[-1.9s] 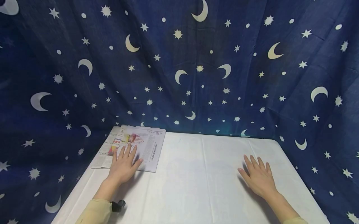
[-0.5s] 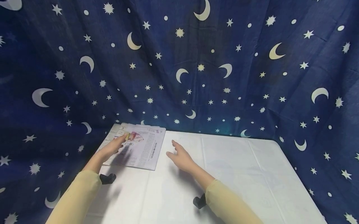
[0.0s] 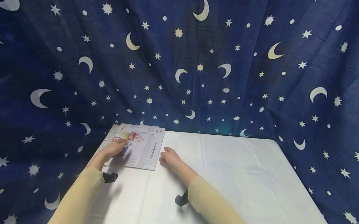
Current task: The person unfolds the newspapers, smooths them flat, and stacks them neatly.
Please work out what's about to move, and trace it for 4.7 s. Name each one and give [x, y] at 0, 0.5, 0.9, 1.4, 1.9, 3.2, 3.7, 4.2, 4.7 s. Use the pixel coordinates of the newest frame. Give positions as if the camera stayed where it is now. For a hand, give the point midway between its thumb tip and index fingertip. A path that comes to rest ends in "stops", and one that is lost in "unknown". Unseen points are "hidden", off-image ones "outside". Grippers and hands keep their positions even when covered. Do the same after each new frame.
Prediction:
newspaper with pink cover picture: [144, 147] [144, 147] [143, 147] [144, 148] [153, 139] [211, 161] [220, 167] stops
left hand: [127, 141] [126, 143] [125, 147] [127, 150] [137, 141] [193, 167] [202, 174] [203, 176] [203, 177]

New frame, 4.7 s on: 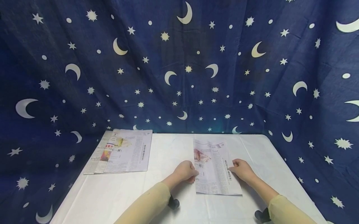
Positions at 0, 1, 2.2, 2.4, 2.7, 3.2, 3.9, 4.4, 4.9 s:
newspaper with pink cover picture: [215, 166] [214, 167] [214, 166] [214, 165] [212, 164] [212, 163] [213, 164] [198, 163] [193, 164]
left hand: [197, 176] [201, 173] [219, 191] [222, 192] [227, 188] [221, 182] [213, 170] [170, 163] [154, 173]
right hand: [233, 168] [234, 169] [238, 165] [238, 164] [234, 160] [232, 161] [232, 181] [230, 180] unknown

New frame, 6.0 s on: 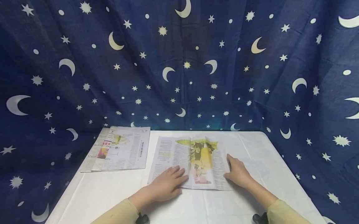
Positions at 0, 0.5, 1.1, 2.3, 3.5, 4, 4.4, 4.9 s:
newspaper with pink cover picture: [191, 162] [192, 162] [192, 160] [195, 152] [198, 147] [198, 148] [200, 144] [197, 162]
left hand: [185, 184] [195, 184] [197, 181] [195, 164] [163, 145] [163, 155] [162, 150] [160, 168]
right hand: [228, 166] [228, 161] [230, 159] [232, 154] [230, 154] [231, 153] [234, 152] [242, 166]

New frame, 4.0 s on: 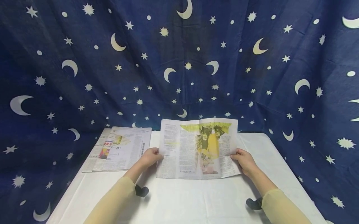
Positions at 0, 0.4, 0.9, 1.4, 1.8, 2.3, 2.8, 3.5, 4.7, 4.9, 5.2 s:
newspaper with pink cover picture: [199, 149] [201, 145] [197, 163] [199, 173] [197, 174] [196, 174] [197, 173] [197, 173] [198, 172] [198, 172] [189, 174]
left hand: [164, 156] [163, 150] [160, 169] [160, 187] [158, 194] [158, 190] [154, 172] [152, 166] [160, 168] stops
right hand: [232, 155] [235, 153] [244, 168] [247, 186] [248, 193] [246, 192] unknown

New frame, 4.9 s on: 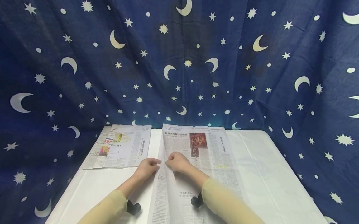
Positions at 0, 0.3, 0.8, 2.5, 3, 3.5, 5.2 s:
newspaper with pink cover picture: [197, 169] [189, 171] [192, 171] [206, 173] stops
left hand: [160, 166] [158, 166] [149, 165] [125, 169] [127, 170] [126, 171] [125, 172]
right hand: [169, 165] [184, 157] [227, 154] unknown

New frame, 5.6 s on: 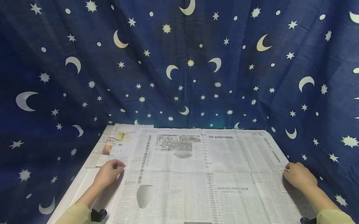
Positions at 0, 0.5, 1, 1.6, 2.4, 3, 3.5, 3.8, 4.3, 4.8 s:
newspaper with yellow cover picture: [123, 144] [123, 144] [123, 144] [123, 144] [106, 127] [153, 119] [184, 143] [190, 151] [195, 158] [195, 160]
left hand: [122, 167] [112, 157] [113, 157] [108, 151] [87, 138] [134, 134] [167, 155] [175, 167] [179, 174] [176, 173]
right hand: [290, 173] [227, 171] [196, 196] unknown

